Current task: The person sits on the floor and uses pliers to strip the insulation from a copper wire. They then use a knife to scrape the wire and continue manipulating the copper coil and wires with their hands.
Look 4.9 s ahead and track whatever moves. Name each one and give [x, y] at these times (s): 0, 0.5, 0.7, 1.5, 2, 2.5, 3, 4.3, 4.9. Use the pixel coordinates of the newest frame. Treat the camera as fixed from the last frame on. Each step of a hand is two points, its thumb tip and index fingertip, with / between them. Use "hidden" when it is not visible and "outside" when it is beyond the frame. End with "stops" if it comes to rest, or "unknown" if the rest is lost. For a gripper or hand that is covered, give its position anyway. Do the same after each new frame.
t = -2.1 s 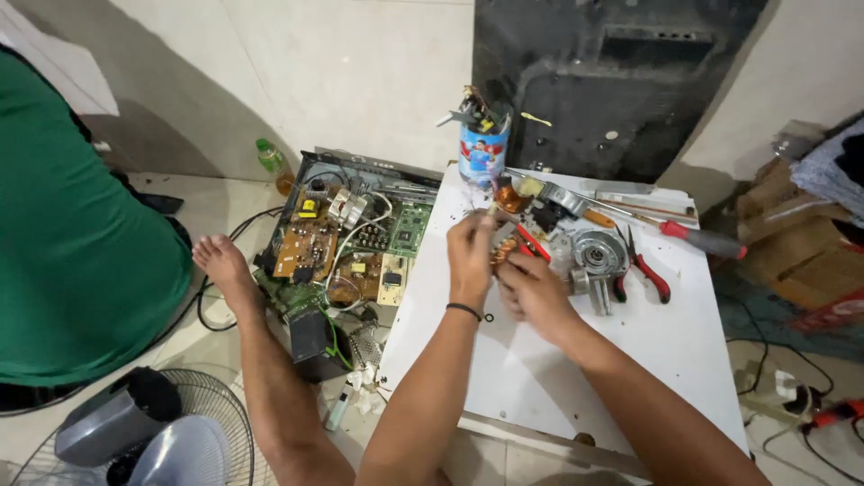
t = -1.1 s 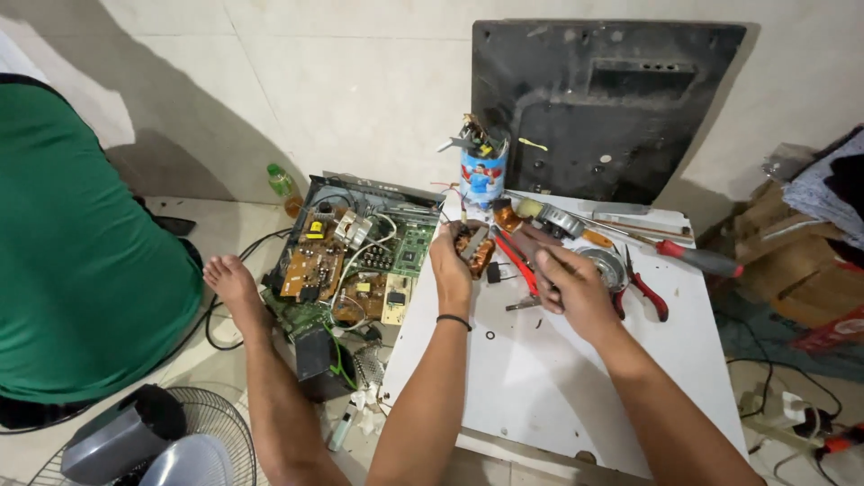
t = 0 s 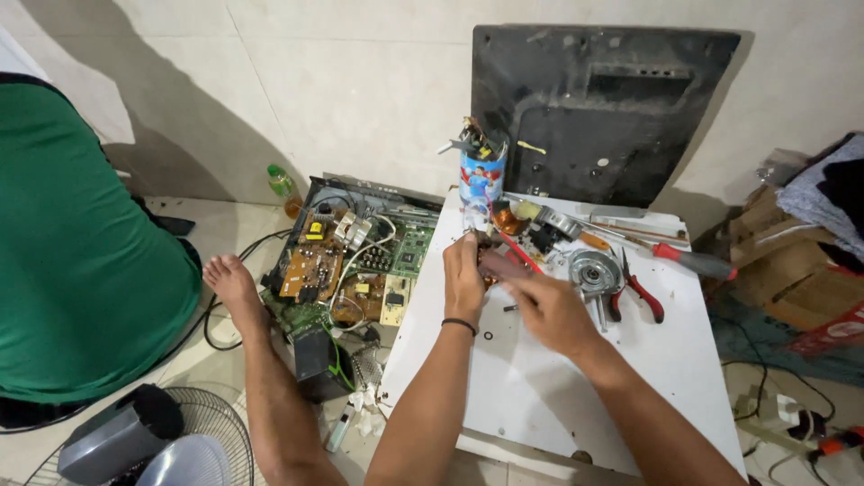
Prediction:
brown sanding block: [504, 267] [553, 230] [563, 232] [542, 245] [540, 246] [535, 249] [542, 248] [542, 249] [528, 260]
left hand: [468, 234]/[495, 260] [464, 244]/[486, 252] [466, 241]/[493, 248] [485, 252]/[503, 254] [487, 256]/[499, 266] [488, 255]/[497, 269] [488, 253]/[500, 263] [511, 258]/[508, 257] [489, 244]/[502, 261]
right hand: [510, 290]/[507, 292] [549, 241]/[543, 233] [563, 245]/[555, 232] [540, 252]/[534, 236] [537, 259]/[533, 246] [531, 264]/[535, 256] [539, 255]/[534, 245] [534, 260]/[530, 244] [521, 267]/[523, 269]

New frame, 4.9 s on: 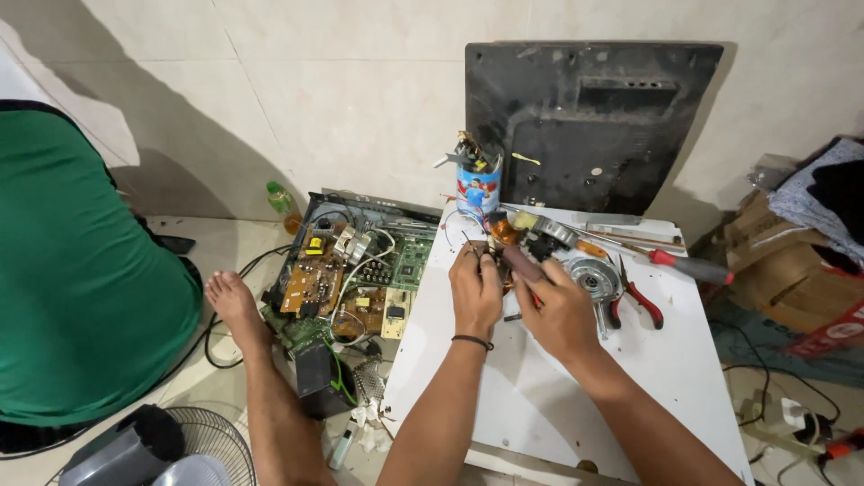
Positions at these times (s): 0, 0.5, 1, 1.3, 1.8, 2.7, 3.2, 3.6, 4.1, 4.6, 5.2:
copper-wound motor stator: [493, 266] [497, 267] [486, 266] [484, 267] [486, 269] [475, 269] [479, 274] [475, 272] [475, 272] [462, 269] [475, 269]
brown sanding block: [524, 267] [528, 263] [533, 267] [540, 258] [533, 263] [514, 282] [534, 271] [526, 276] [524, 280] [527, 275] [516, 281]
left hand: [485, 253]/[498, 269] [488, 254]/[498, 267] [471, 256]/[484, 269] [463, 254]/[486, 256] [469, 260]/[490, 257] [461, 258]/[475, 273] [460, 266]/[486, 256] [456, 264]/[481, 253] [456, 265]/[481, 255] [446, 261]/[469, 253] [461, 262]/[483, 262]
right hand: [517, 275]/[519, 276] [522, 270]/[525, 271] [521, 274]/[520, 282] [531, 273]/[528, 259] [524, 272]/[523, 269] [512, 289]/[516, 292] [524, 278]/[519, 265] [516, 284]/[511, 270] [512, 292]/[511, 279] [520, 288]/[522, 291] [525, 287]/[525, 293]

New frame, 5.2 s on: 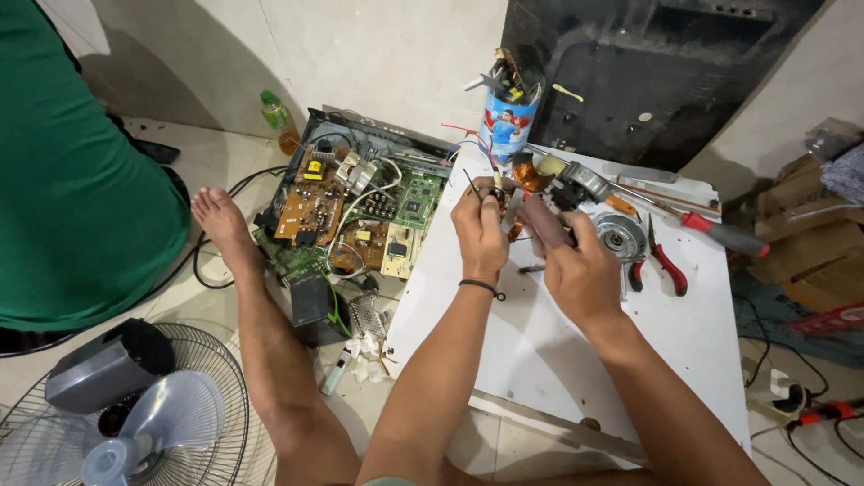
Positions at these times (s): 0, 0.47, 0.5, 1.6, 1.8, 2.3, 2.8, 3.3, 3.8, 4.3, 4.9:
brown sanding block: [544, 225] [545, 230] [545, 227] [572, 209] [566, 210] [565, 210] [558, 218] [540, 227] [568, 204] [519, 228] [567, 207]
left hand: [488, 198]/[512, 201] [487, 194]/[503, 211] [487, 193]/[504, 210] [493, 203]/[513, 207] [494, 203]/[523, 194] [479, 196]/[508, 189] [499, 199]/[528, 193] [498, 199]/[520, 205] [459, 173]/[486, 171] [481, 177]/[493, 177] [470, 173]/[496, 178]
right hand: [554, 233]/[552, 240] [563, 238]/[562, 247] [563, 239]/[562, 249] [559, 223]/[557, 196] [550, 224]/[552, 196] [561, 223]/[556, 189] [548, 231]/[541, 200] [538, 238]/[528, 211] [554, 217]/[555, 197] [516, 248]/[501, 228] [546, 229]/[559, 189]

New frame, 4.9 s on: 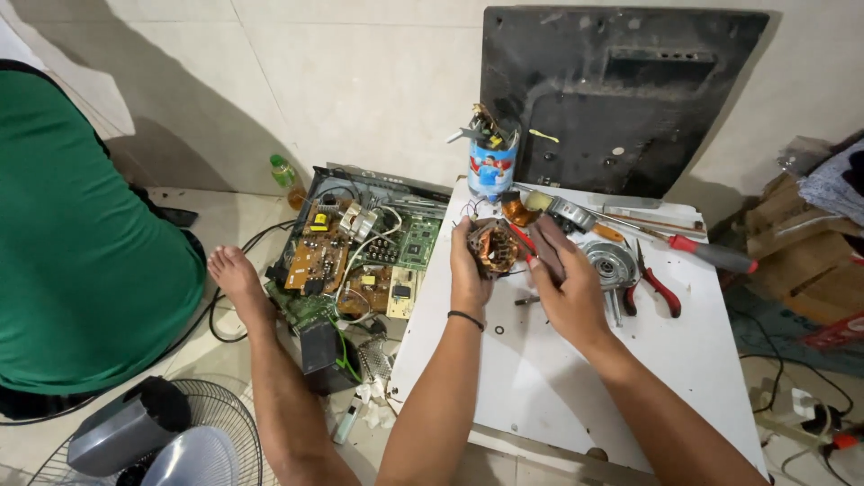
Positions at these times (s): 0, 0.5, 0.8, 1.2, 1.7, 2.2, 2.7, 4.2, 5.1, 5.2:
copper-wound motor stator: [491, 247] [490, 255] [485, 254] [506, 263] [490, 254] [480, 253] [480, 254] [494, 267] stops
brown sanding block: [548, 244] [539, 252] [530, 263] [522, 275] [519, 277] [574, 242] [672, 219] [682, 222] [593, 235] [596, 238]
metal rotor with shaft: [535, 300] [535, 300] [535, 300] [535, 300] [535, 300] [535, 300] [535, 300] [535, 300] [566, 234] [567, 237]
left hand: [461, 218]/[486, 221] [469, 231]/[484, 222] [479, 229]/[491, 226] [502, 248]/[514, 242] [492, 234]/[504, 235] [474, 236]/[480, 244] [492, 240]/[494, 247] [615, 311]/[604, 263] [577, 255]/[559, 219] [580, 255]/[565, 217]
right hand: [531, 266]/[539, 228] [527, 270]/[529, 236] [518, 277]/[512, 250] [514, 292]/[518, 295] [516, 286]/[509, 275] [568, 254]/[566, 246] [662, 222]/[660, 200] [694, 222]/[692, 239] [587, 246]/[575, 238] [591, 248]/[582, 241]

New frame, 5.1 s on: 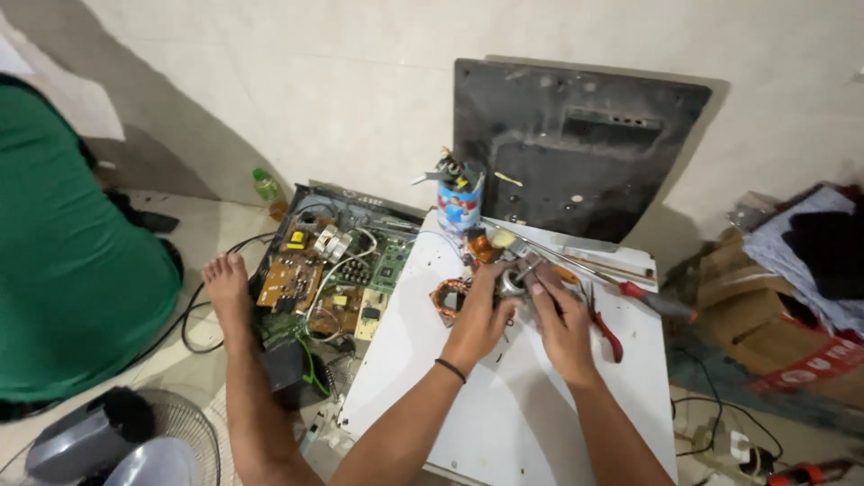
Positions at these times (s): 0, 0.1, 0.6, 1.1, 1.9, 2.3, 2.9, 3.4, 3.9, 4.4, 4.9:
brown sanding block: [544, 278] [545, 282] [543, 284] [548, 284] [559, 276] [549, 283] [562, 270] [556, 279] [541, 281] stops
metal rotor with shaft: [514, 279] [513, 283] [519, 280] [517, 283] [530, 325] [513, 340] stops
black speaker box with green wire: [294, 371] [294, 371] [294, 371] [294, 371] [294, 371] [294, 371] [295, 352] [392, 224] [404, 216] stops
perforated metal piece with white scraps: [332, 398] [332, 398] [332, 398] [332, 398] [332, 398] [332, 398] [332, 398] [337, 391] [341, 384] [349, 384] [367, 387]
left hand: [524, 300]/[510, 263] [525, 301]/[514, 262] [499, 286]/[512, 271] [508, 294]/[519, 271] [540, 346]/[535, 311] [489, 334]/[501, 311] [281, 357]/[248, 358] [341, 223]/[338, 221] [361, 393]/[328, 389] [360, 404]/[342, 399] [360, 409]/[347, 402]
right hand: [537, 289]/[528, 280] [539, 293]/[533, 284] [537, 293]/[530, 286] [534, 293]/[533, 283] [563, 292]/[558, 272] [553, 298]/[542, 272] [570, 286]/[568, 277] [562, 298]/[559, 280] [537, 274]/[536, 281] [547, 298]/[532, 272] [552, 295]/[541, 274]

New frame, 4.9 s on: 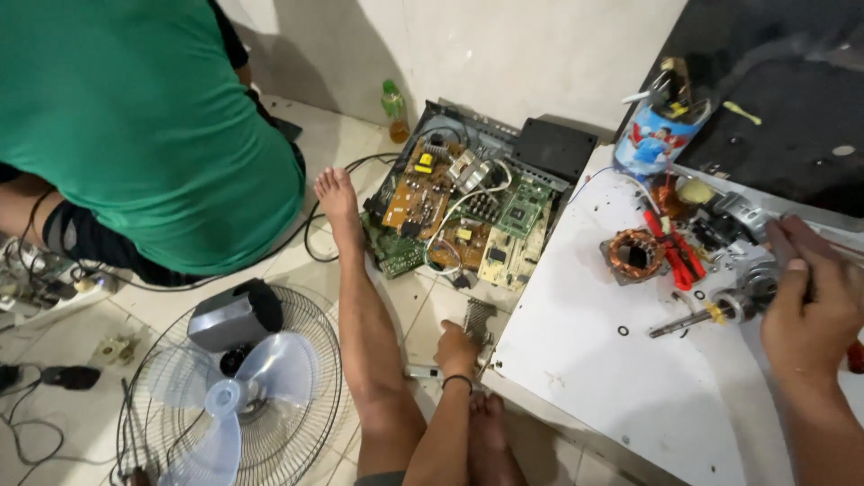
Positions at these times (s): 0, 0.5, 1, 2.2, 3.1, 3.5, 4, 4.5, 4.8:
copper-wound motor stator: [633, 257] [633, 257] [633, 257] [633, 257] [633, 257] [633, 257] [646, 254] [668, 246] [654, 249]
brown sanding block: [794, 244] [804, 238] [797, 234] [805, 249] [828, 247] [762, 230] [730, 245] [706, 261] [685, 274]
perforated metal piece with white scraps: [478, 323] [446, 258] hidden hidden hidden hidden hidden hidden hidden
left hand: [466, 342]/[453, 332] [437, 277]/[439, 274] [455, 235]/[460, 245] [446, 391]/[449, 380] [592, 228]/[592, 206] [634, 201]/[617, 188] [655, 230]/[640, 223] [672, 216]/[658, 216] [657, 216]/[645, 210]
right hand: [801, 266]/[789, 236] [809, 264]/[808, 239] [800, 261]/[801, 241] [803, 274]/[806, 238] [811, 286]/[832, 246] [756, 268]/[771, 250] [717, 267]/[727, 253] [709, 276]/[713, 264] [686, 292]/[686, 274]

